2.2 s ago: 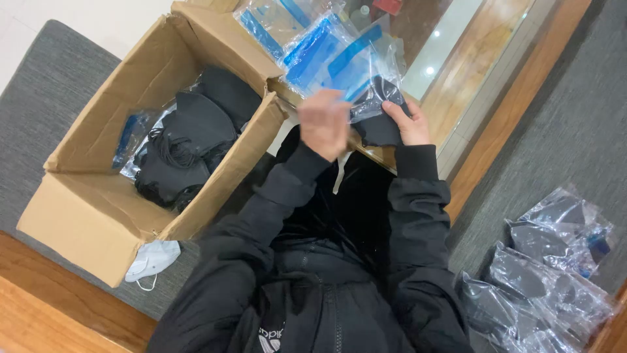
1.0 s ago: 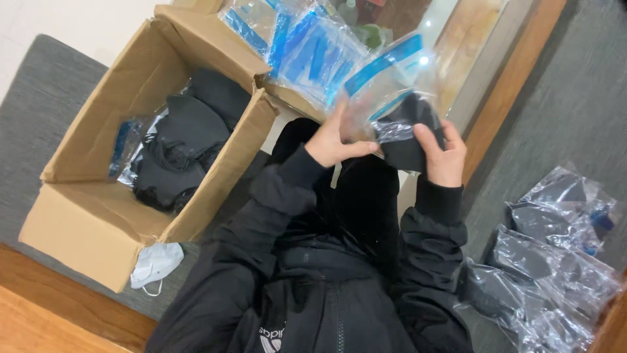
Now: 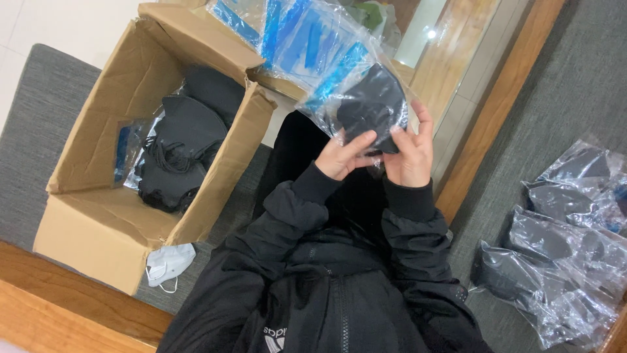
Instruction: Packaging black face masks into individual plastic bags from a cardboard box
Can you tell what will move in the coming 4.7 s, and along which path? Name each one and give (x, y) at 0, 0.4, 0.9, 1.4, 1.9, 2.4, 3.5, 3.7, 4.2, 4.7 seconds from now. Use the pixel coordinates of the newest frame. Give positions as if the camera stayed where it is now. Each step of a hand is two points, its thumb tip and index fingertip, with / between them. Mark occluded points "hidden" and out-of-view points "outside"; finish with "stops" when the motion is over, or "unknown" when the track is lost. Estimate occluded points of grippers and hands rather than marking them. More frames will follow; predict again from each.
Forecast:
clear plastic bag with blue strip: (355, 96) (379, 112) (368, 139) (384, 119) (411, 112) (471, 110) (560, 262) (565, 250) (533, 253) (533, 253)
small stack of black masks: (374, 110) (387, 120) (367, 147) (384, 117) (408, 114) (447, 111) (528, 250) (533, 240) (513, 248) (513, 248)
left hand: (376, 133)/(374, 118) (350, 162)/(335, 94) (362, 140)/(360, 117) (350, 121)/(339, 81) (386, 116)/(392, 91) (353, 98)/(363, 77) (334, 68)/(337, 50) (341, 74)/(340, 55) (342, 161)/(343, 138) (123, 162)/(106, 139)
right hand: (392, 129)/(414, 105) (413, 133)/(427, 106) (417, 130)/(418, 120) (386, 137)/(441, 99) (403, 132)/(445, 94) (446, 127)/(483, 110) (518, 258)/(542, 274) (525, 255)/(572, 291) (492, 193)/(529, 186) (455, 172)/(470, 155)

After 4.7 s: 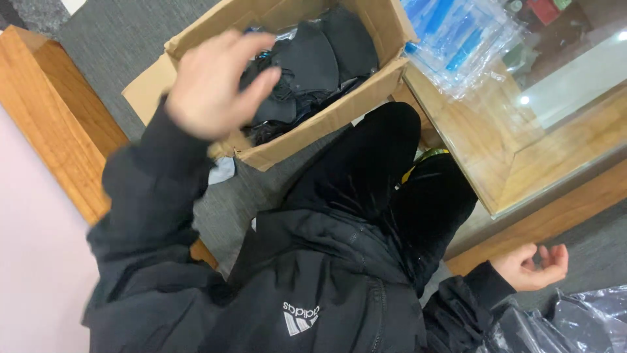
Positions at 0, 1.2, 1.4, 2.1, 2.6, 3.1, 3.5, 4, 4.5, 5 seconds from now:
thick stack of black masks: (299, 61) (430, 86) (482, 146) (500, 148) (479, 147) (467, 140) (459, 128) (442, 123) (446, 124) (446, 126)
left hand: (274, 72)/(270, 41) (391, 100)/(429, 60) (470, 155)/(491, 133) (486, 160)/(524, 141) (479, 174)/(462, 157) (460, 159)/(458, 140) (454, 146)/(452, 129) (435, 149)/(439, 130) (443, 147)/(450, 126) (444, 147)/(450, 125)
right hand: (532, 253)/(561, 247) (454, 187)/(467, 179) (464, 179)/(536, 164) (502, 168)/(532, 152) (499, 169)/(525, 157) (486, 169)/(536, 160) (469, 163)/(477, 154) (522, 177)/(522, 178) (507, 183)/(545, 174) (492, 175)/(522, 165)

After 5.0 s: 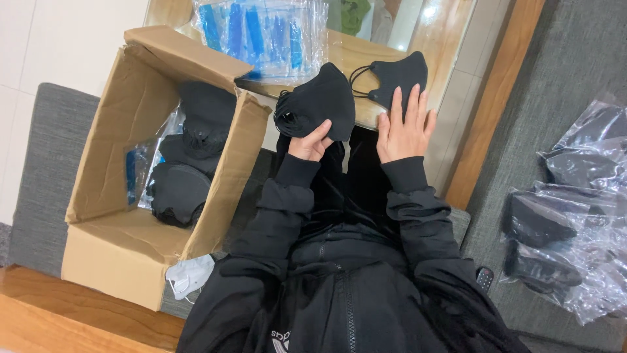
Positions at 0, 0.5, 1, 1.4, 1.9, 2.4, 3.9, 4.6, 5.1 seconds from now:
black face mask: hidden hidden hidden hidden (349, 120) (383, 85) (398, 80) stops
left hand: (329, 122)/(322, 102) (332, 125)/(328, 107) (330, 130)/(323, 113) (332, 127)/(322, 109) (331, 130)/(323, 116) (326, 126)/(316, 106) (326, 123)/(317, 102) (329, 124)/(320, 104) (329, 124)/(321, 108)
right hand: (383, 114)/(397, 88) (359, 117)/(361, 94) (344, 121)/(350, 94) (341, 127)/(337, 120) (368, 114)/(369, 109) (398, 105)/(400, 102) (396, 107)/(402, 90) (347, 117)/(353, 91) (333, 131)/(332, 120)

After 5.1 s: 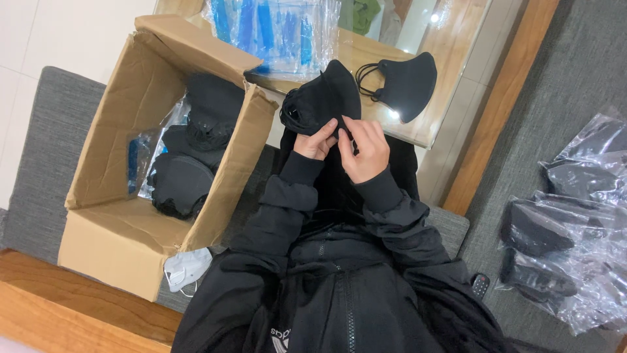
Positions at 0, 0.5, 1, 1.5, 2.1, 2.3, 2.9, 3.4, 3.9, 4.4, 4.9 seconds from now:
black face mask: hidden (341, 121) (413, 82) (412, 83) (412, 81) (413, 84) (413, 84) (413, 84) (413, 84) hidden hidden
black face mask: hidden hidden hidden hidden hidden hidden hidden hidden (335, 113) (413, 71) (413, 84)
left hand: (337, 122)/(329, 105) (338, 124)/(330, 106) (334, 121)/(326, 101) (335, 121)/(327, 102) (337, 120)/(331, 102) (339, 122)/(332, 103) (343, 131)/(338, 115) (340, 125)/(331, 106) (339, 129)/(331, 110) (338, 125)/(329, 103) (337, 125)/(329, 105)
right hand: (341, 128)/(341, 117) (363, 119)/(357, 115) (418, 105)/(427, 99) (418, 107)/(440, 89) (416, 105)/(421, 90) (393, 107)/(388, 97) (365, 108)/(368, 84) (346, 126)/(349, 111) (359, 122)/(354, 115) (417, 103)/(420, 100) (424, 105)/(436, 97)

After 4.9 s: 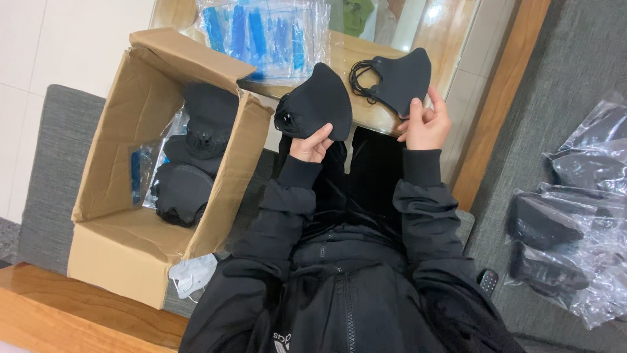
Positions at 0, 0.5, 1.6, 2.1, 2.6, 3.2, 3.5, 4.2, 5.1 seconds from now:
black face mask: hidden hidden hidden hidden (324, 117) (406, 76) (405, 79) stops
right hand: (416, 101)/(428, 92) (408, 104)/(416, 92) (351, 99)/(353, 78) (338, 119)/(340, 107) (349, 122)/(345, 116) (415, 102)/(423, 99) (420, 104)/(438, 89) (407, 107)/(415, 93) (365, 108)/(364, 89)

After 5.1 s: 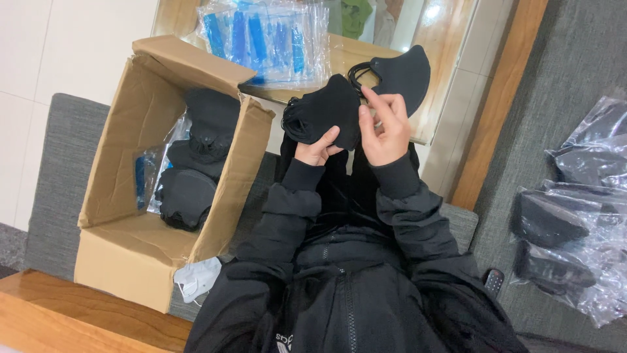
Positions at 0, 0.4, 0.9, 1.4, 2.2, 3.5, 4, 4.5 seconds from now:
black face mask: hidden hidden hidden (323, 116) (403, 78) stops
right hand: (365, 107)/(364, 89) (351, 112)/(351, 92) (345, 123)/(346, 102) (353, 124)/(346, 118) (412, 99)/(431, 87) (350, 112)/(361, 84) (340, 116)/(347, 91) (355, 97)/(353, 90)

